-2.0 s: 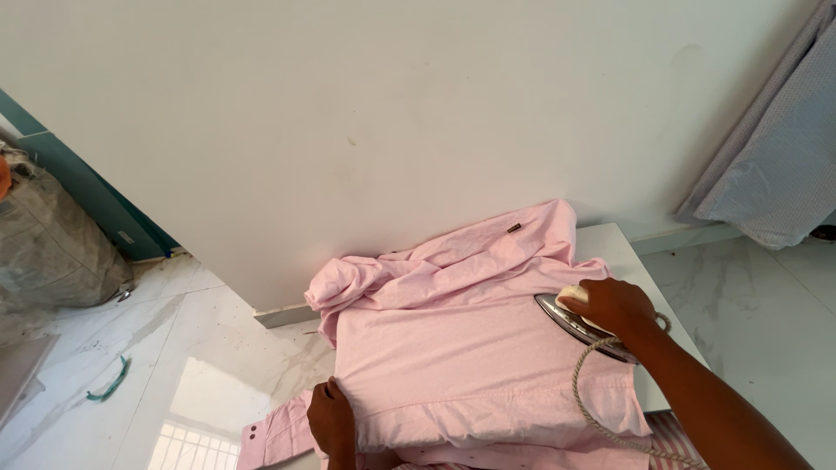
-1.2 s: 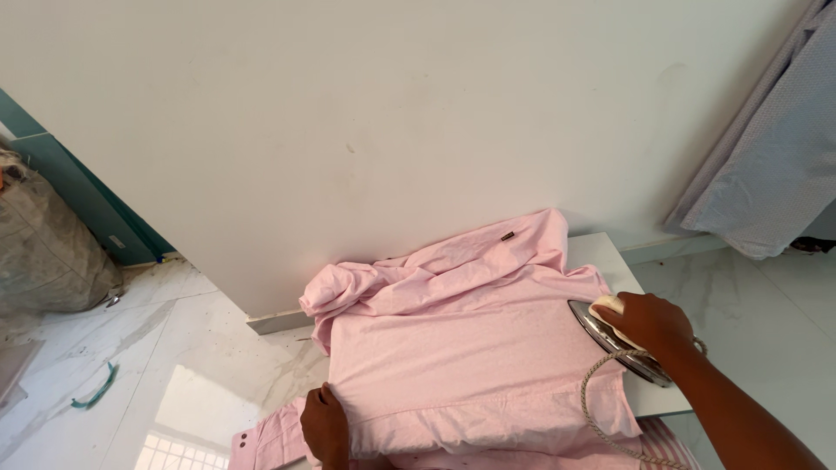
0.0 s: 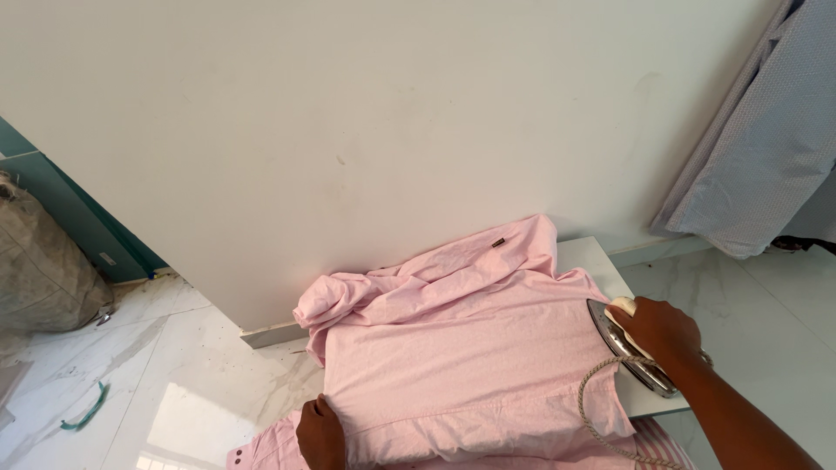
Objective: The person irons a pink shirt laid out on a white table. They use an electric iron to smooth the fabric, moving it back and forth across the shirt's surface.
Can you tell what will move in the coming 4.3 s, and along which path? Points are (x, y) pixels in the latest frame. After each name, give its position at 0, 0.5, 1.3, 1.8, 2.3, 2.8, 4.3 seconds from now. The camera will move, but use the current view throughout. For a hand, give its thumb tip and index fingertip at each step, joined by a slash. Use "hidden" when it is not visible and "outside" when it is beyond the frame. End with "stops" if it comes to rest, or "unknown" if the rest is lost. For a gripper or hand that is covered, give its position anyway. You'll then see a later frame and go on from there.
right hand: (609, 309)/(635, 318) (614, 307)/(635, 315) (620, 303)/(646, 317) (624, 296)/(649, 311) (622, 295)/(647, 309) stops

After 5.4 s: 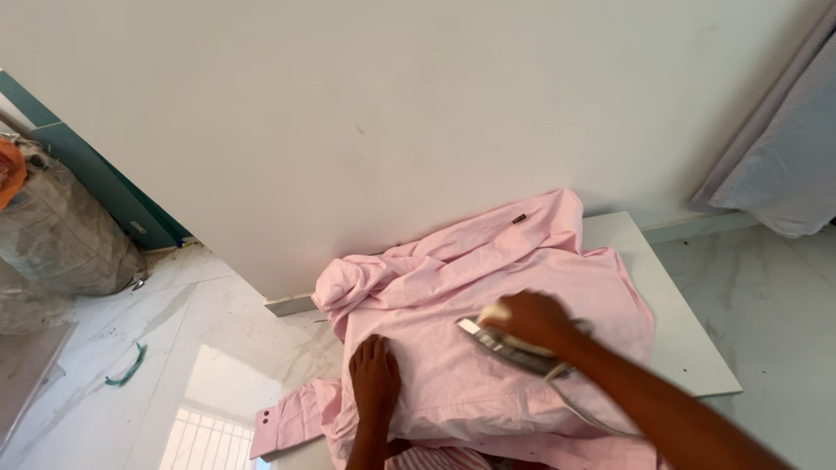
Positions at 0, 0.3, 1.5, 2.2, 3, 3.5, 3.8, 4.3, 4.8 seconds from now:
cream and steel electric iron: (515, 341) (470, 351) (619, 310) (622, 309) (622, 304) (622, 307) (621, 309) (620, 305) (477, 331)
pink long-sleeved shirt: (485, 334) (485, 334) (485, 334) (485, 334) (495, 336) (496, 338) (503, 341) (487, 341) (487, 341)
left hand: (390, 356)/(383, 339) (393, 355)/(382, 332) (400, 360)/(387, 337) (395, 354)/(380, 331) (413, 281)/(411, 276) (451, 320)/(448, 305) (376, 331)/(356, 314) (373, 369)/(350, 356) (370, 367)/(350, 350)
right hand: (485, 327)/(505, 320) (436, 341)/(455, 330) (592, 284)/(606, 282) (594, 281)/(610, 281) (593, 280)/(622, 284) (595, 281)/(625, 284) (596, 280)/(615, 281) (594, 278)/(599, 278) (451, 314)/(454, 310)

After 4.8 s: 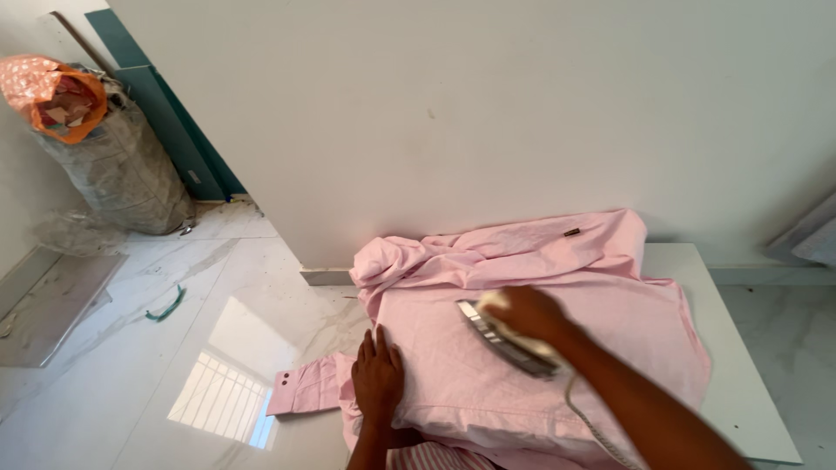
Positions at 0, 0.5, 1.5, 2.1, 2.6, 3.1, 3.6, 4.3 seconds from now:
cream and steel electric iron: (509, 333) (447, 344) (529, 326) (585, 329) (627, 333) (649, 338) (517, 334) (464, 326)
right hand: (486, 310)/(488, 308) (416, 323)/(434, 319) (505, 299)/(524, 299) (562, 299)/(582, 302) (608, 302)/(615, 300) (631, 305)/(652, 305) (489, 315)/(500, 309) (436, 302)/(450, 301)

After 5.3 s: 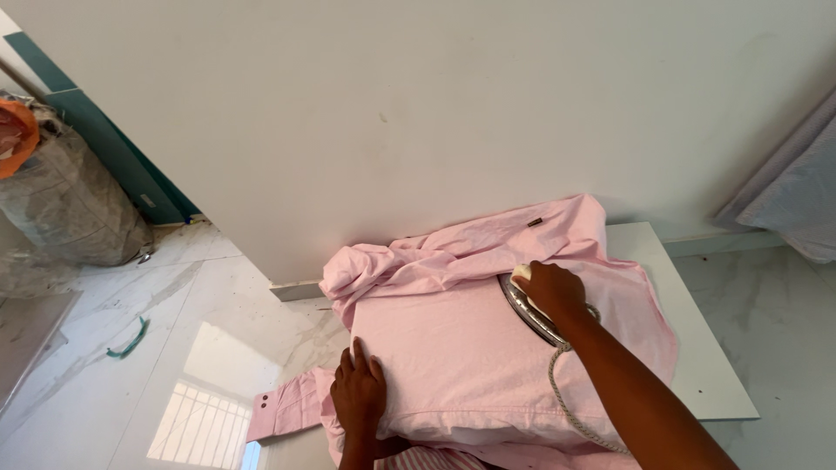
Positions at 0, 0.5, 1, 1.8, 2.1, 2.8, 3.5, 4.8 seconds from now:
cream and steel electric iron: (539, 307) (576, 307) (609, 311) (624, 317) (632, 331) (570, 340) (512, 337) (610, 315)
left hand: (372, 359)/(353, 339) (372, 361)/(354, 340) (374, 360)/(356, 340) (374, 363)/(356, 344) (374, 382)/(355, 361) (407, 339)/(402, 318) (415, 320)/(402, 294) (415, 320)/(402, 296)
right hand: (514, 279)/(536, 276) (558, 276)/(573, 276) (587, 276)/(610, 281) (604, 283)/(620, 284) (611, 298)/(636, 301) (545, 321)/(562, 311) (485, 318)/(506, 310) (585, 288)/(611, 287)

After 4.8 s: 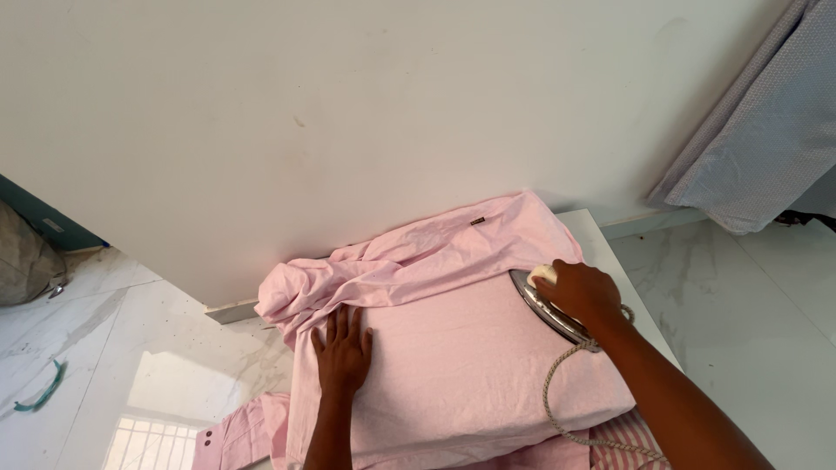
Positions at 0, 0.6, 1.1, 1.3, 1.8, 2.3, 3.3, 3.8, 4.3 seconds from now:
cream and steel electric iron: (559, 305) (567, 299) (589, 295) (596, 293) (606, 288) (610, 287) (495, 321) (406, 365) (408, 366)
right hand: (533, 281)/(558, 278) (546, 269)/(571, 271) (571, 261)/(589, 263) (580, 259)/(597, 264) (593, 251)/(612, 261) (597, 250)/(620, 261) (470, 294)/(492, 292) (378, 338)/(403, 332) (370, 330)/(389, 351)

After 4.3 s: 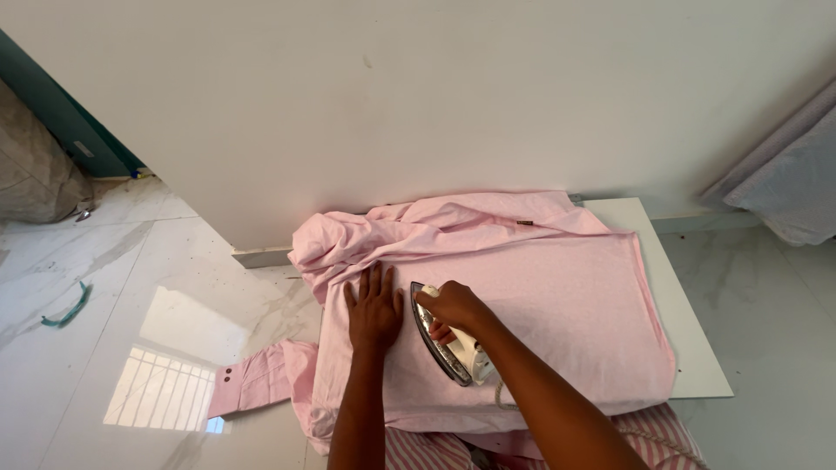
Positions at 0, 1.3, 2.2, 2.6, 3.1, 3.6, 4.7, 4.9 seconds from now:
cream and steel electric iron: (449, 334) (477, 336) (508, 334) (520, 329) (541, 323) (561, 321) (598, 314) (609, 313)
right hand: (416, 294)/(430, 317) (452, 299)/(468, 323) (483, 294)/(500, 318) (498, 289)/(516, 315) (519, 281)/(537, 308) (539, 278)/(556, 304) (578, 269)/(591, 297) (588, 267)/(602, 297)

